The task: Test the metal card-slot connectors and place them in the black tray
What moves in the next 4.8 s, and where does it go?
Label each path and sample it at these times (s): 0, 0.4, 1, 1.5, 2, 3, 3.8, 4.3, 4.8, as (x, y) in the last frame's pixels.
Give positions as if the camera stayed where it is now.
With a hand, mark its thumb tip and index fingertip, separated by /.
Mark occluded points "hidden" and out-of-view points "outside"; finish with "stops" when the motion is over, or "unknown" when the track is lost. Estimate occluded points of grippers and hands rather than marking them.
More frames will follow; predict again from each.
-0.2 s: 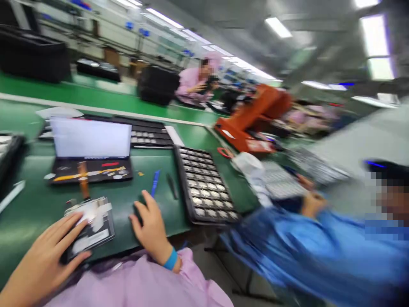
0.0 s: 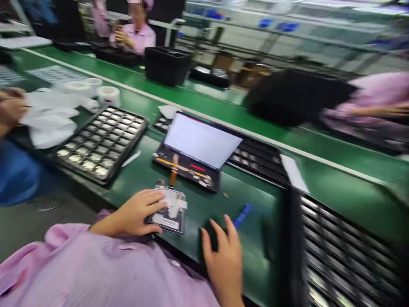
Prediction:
metal card-slot connector: hidden hidden hidden hidden (93, 155) (128, 189) stops
left hand: (159, 229)/(166, 204) (100, 163)/(104, 159) (104, 172)/(109, 162) (101, 161)/(103, 159) (86, 155)/(88, 151) (113, 152)/(112, 150) (124, 142)/(126, 139) (122, 137)/(123, 135) (142, 173)/(143, 169)
right hand: (204, 230)/(210, 221) (202, 227)/(208, 219) (188, 219)/(190, 209) (104, 177)/(104, 176) (105, 167)/(105, 164) (124, 145)/(123, 142) (131, 135)/(131, 134) (137, 134)/(137, 129) (145, 152)/(145, 150)

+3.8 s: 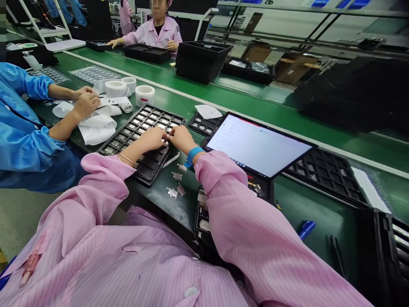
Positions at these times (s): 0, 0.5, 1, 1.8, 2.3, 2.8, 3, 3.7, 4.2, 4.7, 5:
left hand: (164, 144)/(166, 140) (165, 139)/(166, 137) (189, 178)/(189, 174) (172, 132)/(172, 129) (174, 129)/(174, 124) (174, 129)/(172, 125) (175, 127)/(173, 124) (176, 127)/(174, 124) (176, 125)/(174, 123) (179, 125)/(176, 122) (180, 123)/(179, 122)
right hand: (171, 136)/(170, 135) (180, 136)/(179, 131) (189, 156)/(187, 154) (224, 259)/(209, 224) (261, 274)/(246, 247) (261, 274)/(248, 250) (260, 273)/(246, 250) (251, 272)/(240, 250) stops

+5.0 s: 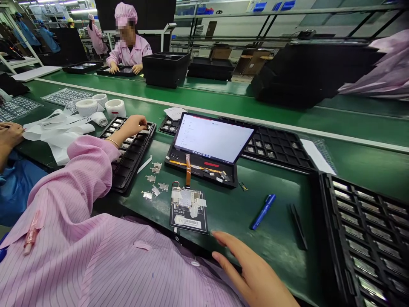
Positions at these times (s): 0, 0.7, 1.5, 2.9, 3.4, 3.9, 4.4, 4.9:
tablet screen on black tray stand: (208, 148) (208, 148) (209, 148) (219, 152) stops
left hand: (148, 129)/(147, 128) (161, 164)/(161, 161) (173, 160)/(173, 149) (150, 124)/(149, 121) (157, 137)/(155, 134) (142, 124)/(140, 121) (137, 127)/(135, 127) (139, 124)/(135, 123)
right hand: (216, 250)/(211, 234) (215, 254)/(210, 237) (220, 210)/(220, 193) (208, 221)/(209, 208) stops

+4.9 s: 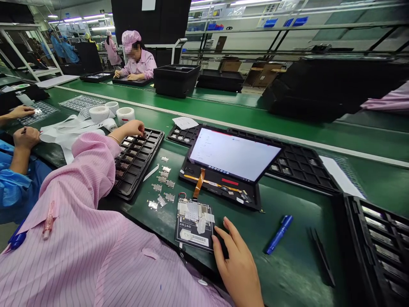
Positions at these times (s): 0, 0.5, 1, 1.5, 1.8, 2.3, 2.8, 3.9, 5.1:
left hand: (147, 132)/(144, 131) (160, 153)/(161, 147) (144, 136)/(142, 135) (142, 142)/(139, 140) (143, 141)/(139, 139) (156, 155)/(155, 152) (136, 149)/(136, 146) (134, 150)/(131, 146) (151, 210)/(153, 203)
right hand: (214, 238)/(215, 228) (214, 238)/(214, 228) (214, 238)/(214, 228) (214, 238)/(213, 227) (214, 238)/(214, 228) (214, 239)/(214, 228) (214, 238)/(214, 228) (213, 238)/(213, 228) (220, 246)/(218, 233)

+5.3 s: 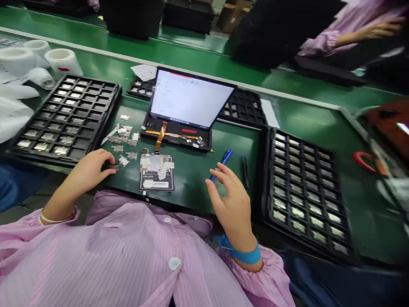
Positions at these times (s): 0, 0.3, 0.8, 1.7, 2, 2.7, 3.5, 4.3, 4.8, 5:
metal card-slot connector: (115, 167) (115, 167) (158, 178) (185, 189) (184, 193) (182, 195) (178, 159) (180, 162) (176, 162) (175, 162)
left hand: (116, 168)/(113, 166) (115, 170)/(115, 164) (159, 180)/(158, 177) (187, 188)/(186, 192) (187, 192)/(186, 195) (185, 194)/(185, 197) (166, 171)/(169, 159) stops
right hand: (209, 181)/(207, 172) (226, 159)/(225, 157) (219, 150)/(219, 151) (198, 192)/(200, 191) (198, 196)/(199, 185) (193, 194)/(194, 183) (183, 157)/(180, 155) (184, 157)/(188, 158) (178, 160)/(179, 159) (178, 161)/(178, 159)

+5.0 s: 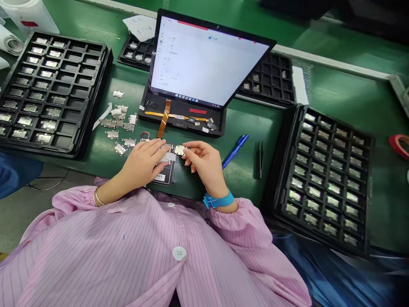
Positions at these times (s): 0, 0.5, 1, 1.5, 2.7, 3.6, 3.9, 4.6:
blue pen: (235, 151) (235, 151) (235, 151) hidden (211, 116) (209, 127) stops
black tweezers: (260, 159) (260, 159) (260, 159) (260, 159) (260, 159) (186, 174) (166, 192) (167, 204)
left hand: (167, 161)/(170, 149) (166, 161)/(170, 149) (165, 161)/(173, 151) (181, 153)/(182, 149) (157, 162)/(162, 157) (166, 172)/(174, 161) (172, 188)/(178, 178) (172, 204)/(185, 190)
right hand: (183, 149)/(183, 145) (183, 148)/(182, 145) (182, 149)/(182, 145) (188, 148)/(187, 143) (225, 123)/(225, 115) (196, 184)/(196, 183) (171, 200)/(174, 202) (170, 213)/(171, 210)

